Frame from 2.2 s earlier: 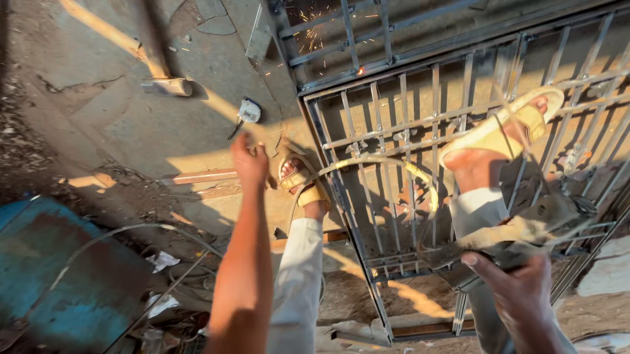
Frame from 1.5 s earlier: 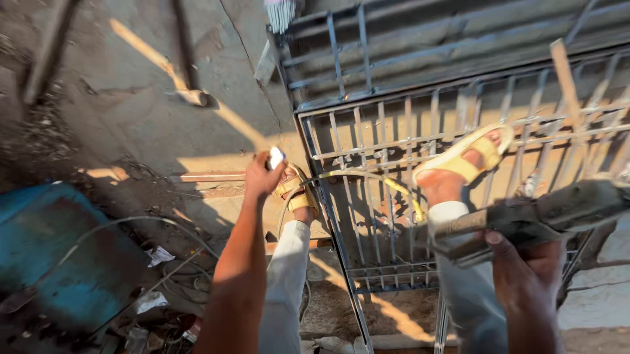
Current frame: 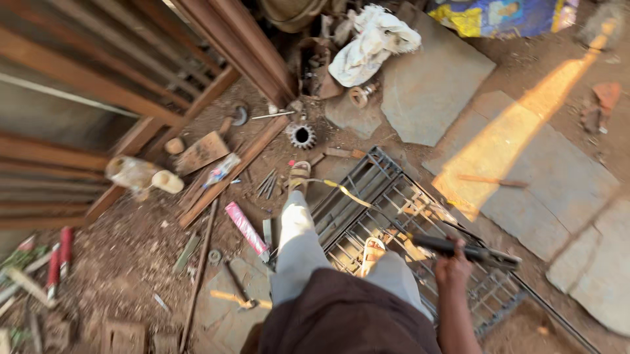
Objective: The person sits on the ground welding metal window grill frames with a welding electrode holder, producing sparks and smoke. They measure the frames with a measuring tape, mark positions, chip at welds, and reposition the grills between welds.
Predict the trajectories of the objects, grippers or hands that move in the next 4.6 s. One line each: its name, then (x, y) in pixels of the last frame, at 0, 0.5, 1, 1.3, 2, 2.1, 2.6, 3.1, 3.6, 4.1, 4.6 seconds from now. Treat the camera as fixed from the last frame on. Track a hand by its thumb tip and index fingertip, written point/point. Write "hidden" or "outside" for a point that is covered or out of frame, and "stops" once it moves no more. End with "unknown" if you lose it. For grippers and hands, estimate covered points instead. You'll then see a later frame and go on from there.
small white tape measure: hidden (179, 184) (215, 141) (238, 115) (295, 48) (284, 52) hidden hidden hidden (295, 39) (288, 34)
black welding electrode holder: (465, 252) (380, 183) (315, 238) (253, 275) (305, 207) (326, 192) (356, 152) (362, 180) (262, 264) (229, 210) (252, 198)
left hand: (280, 308)/(278, 325) (192, 171)/(189, 178) (187, 162)/(186, 163) (179, 34)/(171, 41) (307, 52)/(295, 60) (300, 59)/(288, 63) (319, 73)/(302, 73) (320, 82)/(309, 80) (316, 92)/(306, 88) (302, 54)/(301, 51) (280, 35)/(287, 50)
right hand: (465, 229)/(464, 227) (371, 177)/(392, 177) (313, 228)/(332, 241) (270, 263)/(279, 283) (314, 199)/(320, 206) (326, 182)/(329, 193) (353, 137)/(366, 153) (368, 162)/(377, 177) (253, 249)/(268, 276) (230, 198)/(231, 222) (251, 188)/(256, 211)

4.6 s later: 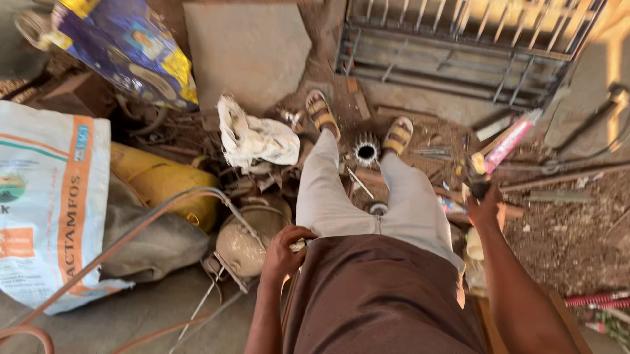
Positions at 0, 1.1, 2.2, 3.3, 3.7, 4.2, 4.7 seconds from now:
small white tape measure: (297, 244) (271, 167) (299, 80) (334, 64) (346, 58) (308, 85) (304, 92)
black welding electrode holder: (477, 184) (449, 159) (433, 127) stops
short square steel bar: (352, 54) (352, 54) (352, 54) (368, 48) (367, 54) stops
short square steel bar: (391, 65) (391, 65) (391, 65) (383, 59) (374, 60) (372, 66) (374, 60)
left hand: (302, 249)/(310, 236) (279, 162)/(276, 165) (297, 76)/(298, 73) (371, 55)/(363, 55) (356, 54)/(349, 53) (315, 77)/(313, 77) (310, 85)/(307, 85)
right hand: (463, 186)/(491, 167) (431, 165)/(450, 164) (438, 88)/(442, 84) (385, 60)/(400, 48) (374, 63)/(386, 45) stops

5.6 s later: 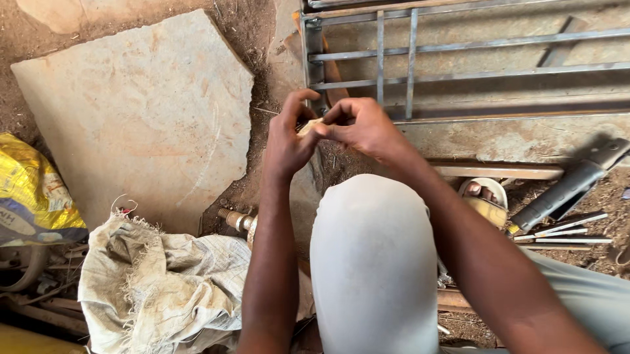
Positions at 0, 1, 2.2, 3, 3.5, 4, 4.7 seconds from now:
small white tape measure: (309, 128) (221, 37) (223, 37) (224, 36) (227, 105) (229, 110) (232, 108)
short square steel bar: (380, 61) (382, 66) (381, 65) (381, 65) (381, 74) (380, 74) (379, 83)
left hand: (330, 125)/(315, 99) (250, 19)/(241, 16) (249, 24)/(241, 23) (251, 22)/(242, 22) (252, 98)/(246, 94) (256, 106)/(249, 100) (256, 102)/(251, 98)
right hand: (315, 131)/(322, 128) (379, 71)/(390, 37) (380, 69)/(389, 36) (380, 69)/(391, 35) (383, 69)/(392, 55) (382, 91)/(397, 62) (384, 87)/(384, 74)

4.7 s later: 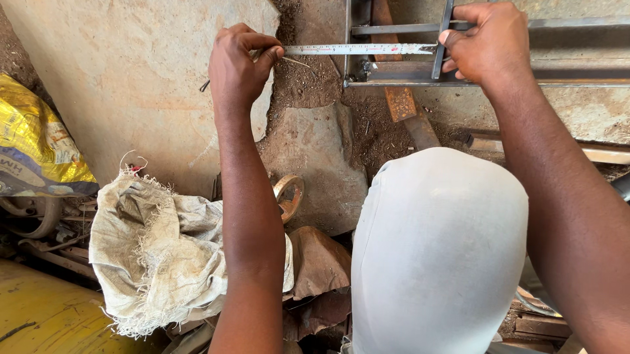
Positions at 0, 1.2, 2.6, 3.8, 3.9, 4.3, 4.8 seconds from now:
small white tape measure: (256, 55) (261, 60) hidden (229, 91) stops
black welding electrode holder: (621, 185) (621, 185) (621, 185) outside outside outside (549, 82)
short square steel bar: (444, 28) (442, 36) outside (454, 2) (454, 1) stops
left hand: (282, 49)/(277, 43) (285, 54)/(281, 49) (243, 58)/(207, 44) (438, 18)/(404, 26) (438, 19)/(402, 25) (438, 16)/(397, 19) (441, 17)/(399, 24)
right hand: (444, 34)/(445, 17) (445, 35)/(446, 22) outside (579, 174)/(589, 181) (596, 175)/(608, 177) outside (516, 134)/(542, 83)

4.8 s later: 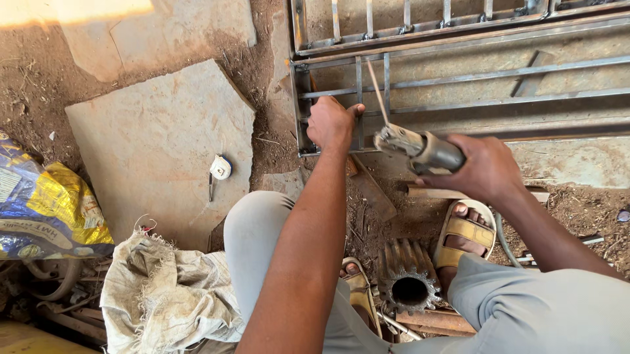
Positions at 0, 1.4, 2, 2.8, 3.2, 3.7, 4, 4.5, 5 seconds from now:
black welding electrode holder: (425, 149) (412, 144) (410, 142) (410, 139) (410, 138) (411, 136) (411, 135) (535, 138) (496, 179)
short square steel bar: (359, 100) (360, 102) (358, 102) (358, 101) (358, 101) (358, 101) (358, 101) (353, 107) (344, 118)
left hand: (364, 109)/(338, 115) (364, 108)/(337, 108) (363, 106)/(333, 108) (362, 106)/(337, 107) (361, 106)/(333, 108) (361, 106)/(336, 109) (361, 107)/(335, 109) (356, 113)/(323, 107) (347, 118)/(319, 107)
right hand: (422, 186)/(436, 148) (414, 176)/(427, 149) (409, 174)/(426, 149) (411, 172)/(429, 150) (412, 172)/(426, 143) (411, 171)/(427, 142) (409, 170)/(420, 138) (507, 185)/(514, 147) (488, 230)/(494, 164)

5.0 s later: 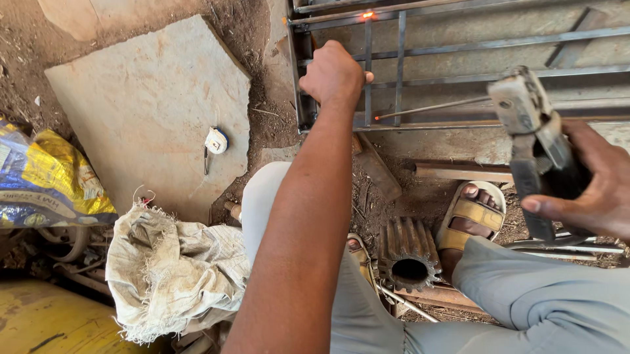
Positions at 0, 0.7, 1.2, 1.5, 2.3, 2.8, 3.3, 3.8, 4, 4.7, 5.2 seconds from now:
black welding electrode holder: (539, 148) (506, 135) (498, 131) (498, 132) (489, 146) (487, 144) (482, 140) (483, 138) (483, 139) (482, 132) (480, 131)
short square steel bar: (368, 71) (372, 63) (372, 62) (373, 63) (372, 62) (371, 63) (370, 55) (370, 61) stops
left hand: (369, 72)/(336, 58) (359, 65)/(345, 60) (348, 61)/(342, 57) (351, 62)/(344, 57) (353, 57)/(344, 57) (349, 55)/(344, 56) (344, 56)/(337, 56) (362, 67)/(339, 59) (369, 69)/(342, 53) (360, 59)/(338, 51) (350, 56)/(340, 49)
right hand: (529, 206)/(545, 130) (496, 191)/(504, 118) (489, 186)/(498, 118) (488, 187)/(496, 124) (478, 201)/(494, 124) (479, 200)/(494, 122) (474, 196)/(486, 130) (476, 195)/(490, 121) (475, 195)/(489, 121) (473, 190)/(489, 118) (471, 189)/(486, 119)

